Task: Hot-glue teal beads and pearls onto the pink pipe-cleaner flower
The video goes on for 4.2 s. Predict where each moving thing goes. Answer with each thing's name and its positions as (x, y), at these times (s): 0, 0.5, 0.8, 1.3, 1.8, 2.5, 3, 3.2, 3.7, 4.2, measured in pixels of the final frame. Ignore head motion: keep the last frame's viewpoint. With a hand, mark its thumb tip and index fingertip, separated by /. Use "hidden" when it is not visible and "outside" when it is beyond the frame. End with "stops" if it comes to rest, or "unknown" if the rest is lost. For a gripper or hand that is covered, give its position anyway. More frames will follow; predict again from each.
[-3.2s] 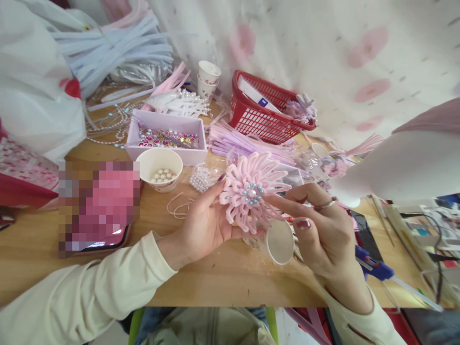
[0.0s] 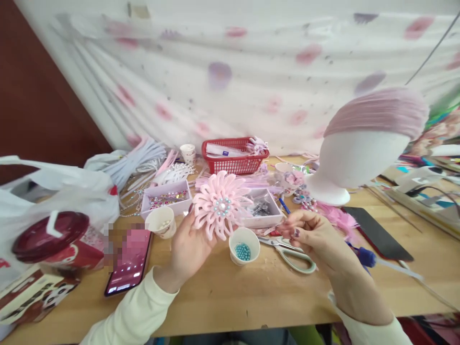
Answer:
pink pipe-cleaner flower with beaded center: (221, 205) (199, 160) (121, 134) (196, 157) (218, 196) (236, 214) (237, 214) (235, 213) (201, 206) (214, 209)
left hand: (201, 205)/(208, 204) (169, 164)/(182, 156) (107, 142)/(120, 128) (159, 163)/(175, 145) (191, 203)/(204, 195) (227, 235)/(218, 220) (234, 232)/(218, 222) (226, 227)/(223, 219) (171, 218)/(190, 210) (189, 227)/(207, 216)

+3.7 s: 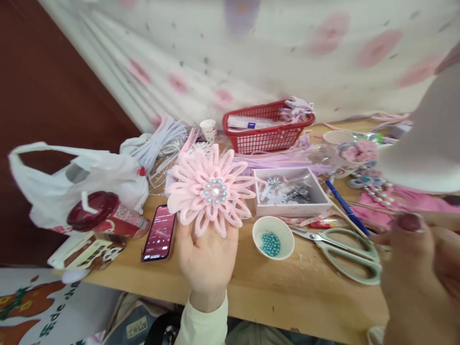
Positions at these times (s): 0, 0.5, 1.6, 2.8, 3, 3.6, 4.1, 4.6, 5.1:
pink pipe-cleaner flower with beaded center: (214, 191) (229, 195) (240, 201) (243, 201) (242, 199) (240, 203) (239, 207) stops
left hand: (179, 204)/(199, 196) (200, 215)/(221, 203) (214, 221)/(239, 210) (212, 215)/(238, 207) (211, 210)/(231, 199) (220, 220)/(238, 212) (237, 225)/(221, 214) (223, 226)/(220, 207) (235, 237)/(213, 217)

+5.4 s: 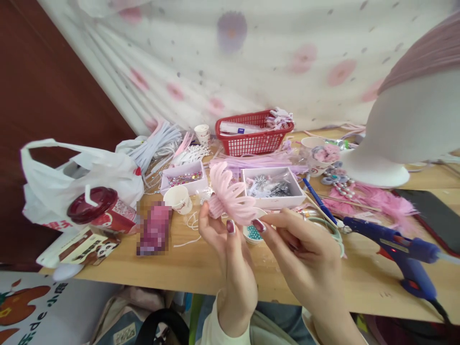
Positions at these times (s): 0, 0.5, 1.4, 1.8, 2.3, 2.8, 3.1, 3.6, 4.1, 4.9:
pink pipe-cleaner flower with beaded center: (230, 194) (216, 193) (227, 204) (226, 204) (221, 209) (232, 212) (253, 226) (257, 230) (260, 232) (262, 229)
left hand: (229, 217)/(208, 204) (193, 208)/(202, 192) (194, 209)/(212, 195) (189, 211)/(214, 194) (182, 216)/(209, 202) (232, 219)/(230, 209) (239, 220)/(241, 218) (245, 213)/(246, 211) (255, 217)/(252, 221) (255, 219)/(254, 217)
right hand: (261, 223)/(258, 232) (432, 190)/(435, 203) unknown

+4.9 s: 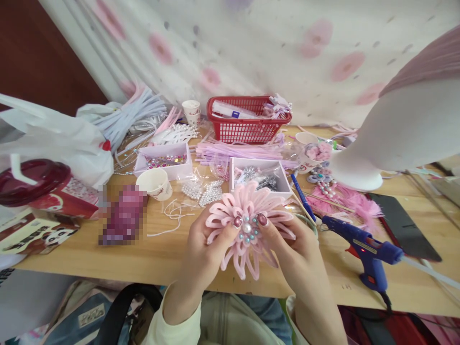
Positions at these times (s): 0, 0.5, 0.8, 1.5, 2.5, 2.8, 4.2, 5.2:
pink pipe-cleaner flower with beaded center: (247, 227) (252, 222) (251, 222) (253, 220) (252, 217) (254, 217) (243, 207) (250, 208)
left hand: (241, 215)/(239, 212) (247, 223)/(245, 217) (255, 233)/(246, 215) (260, 238)/(249, 215) (263, 237)/(249, 206) (272, 253)/(254, 212) (265, 248)/(226, 198) (271, 243)/(235, 196)
right hand: (255, 217)/(254, 224) (258, 220)/(253, 213) (257, 223)/(254, 213) (258, 232)/(253, 215) (259, 237)/(262, 214) (262, 232)/(262, 212) (267, 243)/(258, 252) (294, 223)/(287, 246)

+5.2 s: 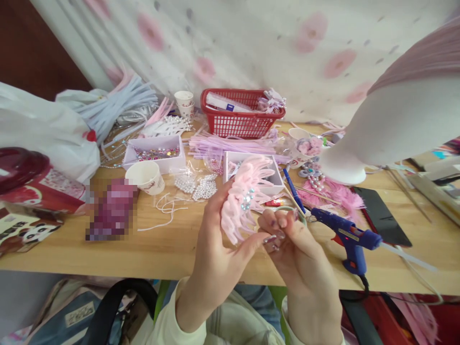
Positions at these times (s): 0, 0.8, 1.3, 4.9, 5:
pink pipe-cleaner flower with beaded center: (244, 199) (238, 199) (191, 183) (208, 191) (203, 192)
left hand: (264, 233)/(229, 187) (214, 209)/(223, 195) (166, 198)/(176, 193) (182, 205)/(177, 183) unknown
right hand: (287, 212)/(279, 235) (310, 213)/(300, 227) (356, 198)/(327, 244) (344, 208)/(328, 208) (332, 200)/(324, 204)

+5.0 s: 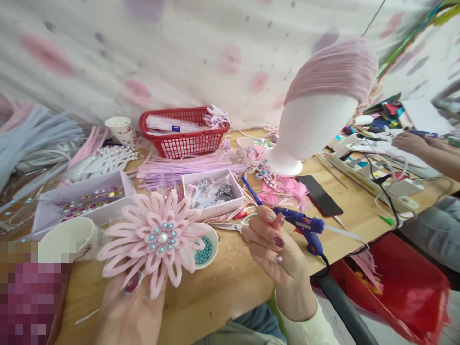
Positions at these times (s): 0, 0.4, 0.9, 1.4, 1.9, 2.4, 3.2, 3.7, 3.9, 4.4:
pink pipe-cleaner flower with beaded center: (156, 241) (136, 250) (140, 265) stops
right hand: (275, 218)/(272, 221) (251, 206)/(243, 222) (248, 217)/(229, 239) (251, 240)/(222, 266) (230, 263)/(213, 262) (217, 274)/(221, 256) (223, 262)/(226, 242) (230, 293)/(226, 262) (236, 298)/(228, 271) (249, 304)/(240, 292)

